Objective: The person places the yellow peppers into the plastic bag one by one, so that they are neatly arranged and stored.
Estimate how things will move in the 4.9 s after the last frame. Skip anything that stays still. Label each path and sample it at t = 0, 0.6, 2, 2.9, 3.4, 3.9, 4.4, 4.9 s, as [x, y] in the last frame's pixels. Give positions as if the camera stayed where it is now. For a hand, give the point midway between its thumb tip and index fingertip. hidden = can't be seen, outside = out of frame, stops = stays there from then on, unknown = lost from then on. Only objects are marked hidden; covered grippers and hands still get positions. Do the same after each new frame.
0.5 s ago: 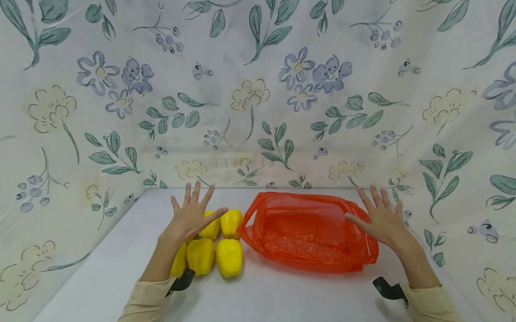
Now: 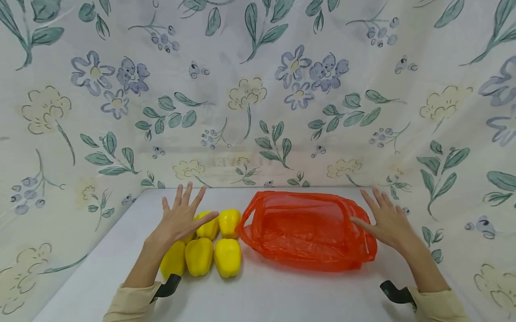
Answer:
yellow pepper: [173, 260] [173, 260] [173, 260] [174, 256] [172, 249] [184, 234] [220, 225] [250, 223]
left hand: [204, 201] [183, 221] [167, 258] [166, 257] [164, 248] [177, 234] [211, 225] [242, 223]
right hand: [352, 205] [352, 219] [345, 225] stops

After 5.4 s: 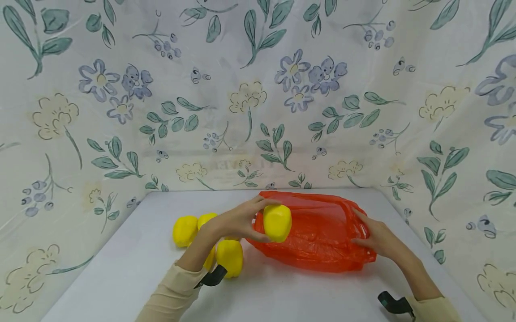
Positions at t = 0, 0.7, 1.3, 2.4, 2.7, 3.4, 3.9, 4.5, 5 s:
yellow pepper: [277, 223] [308, 229] [323, 231] [335, 224] stops
left hand: [271, 224] [302, 229] [317, 230] [330, 223] [329, 222] [329, 220] [314, 217] [276, 206] [238, 206]

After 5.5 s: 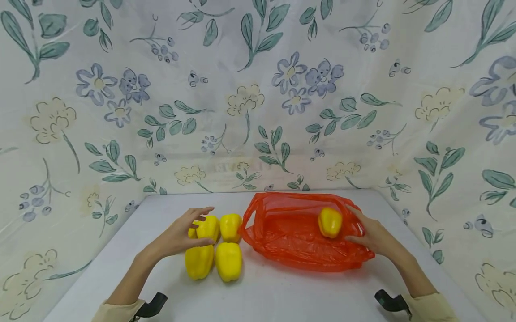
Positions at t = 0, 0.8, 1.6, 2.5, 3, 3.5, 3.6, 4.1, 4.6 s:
yellow pepper: [199, 261] [199, 261] [199, 259] [200, 249] [203, 237] [210, 232] [213, 232] [234, 228] [264, 222]
left hand: [209, 226] [191, 250] [194, 256] [195, 247] [198, 236] [207, 232] [209, 232] [229, 227] [259, 222]

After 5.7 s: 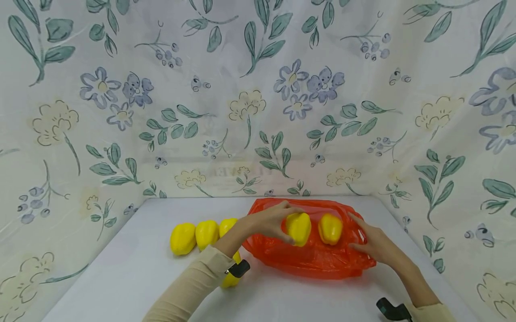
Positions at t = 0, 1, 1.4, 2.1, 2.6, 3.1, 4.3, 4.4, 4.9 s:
left hand: [296, 229] [305, 230] [304, 226] [304, 223] [291, 229] [272, 241] [232, 253] [231, 255] [228, 264]

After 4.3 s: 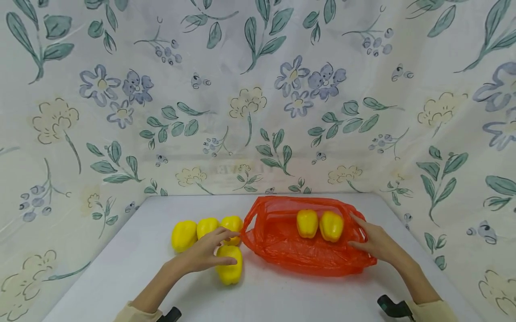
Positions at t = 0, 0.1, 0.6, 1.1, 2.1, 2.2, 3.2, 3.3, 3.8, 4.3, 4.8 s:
yellow pepper: [229, 266] [229, 266] [230, 266] [231, 263] [235, 267] [238, 268] [271, 251] [274, 243] [279, 219] stops
left hand: [233, 251] [232, 253] [229, 262] [231, 260] [234, 265] [237, 266] [268, 249] [270, 243] [275, 220] [279, 215] [279, 216]

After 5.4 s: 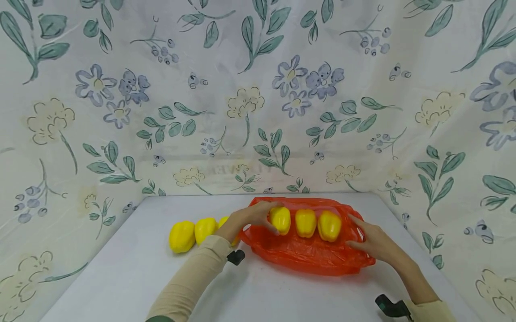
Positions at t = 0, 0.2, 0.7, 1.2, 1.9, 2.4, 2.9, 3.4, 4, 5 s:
left hand: [277, 219] [277, 220] [278, 218] [275, 219] [252, 223] [218, 224] [187, 229] [175, 235] [176, 235] [172, 232]

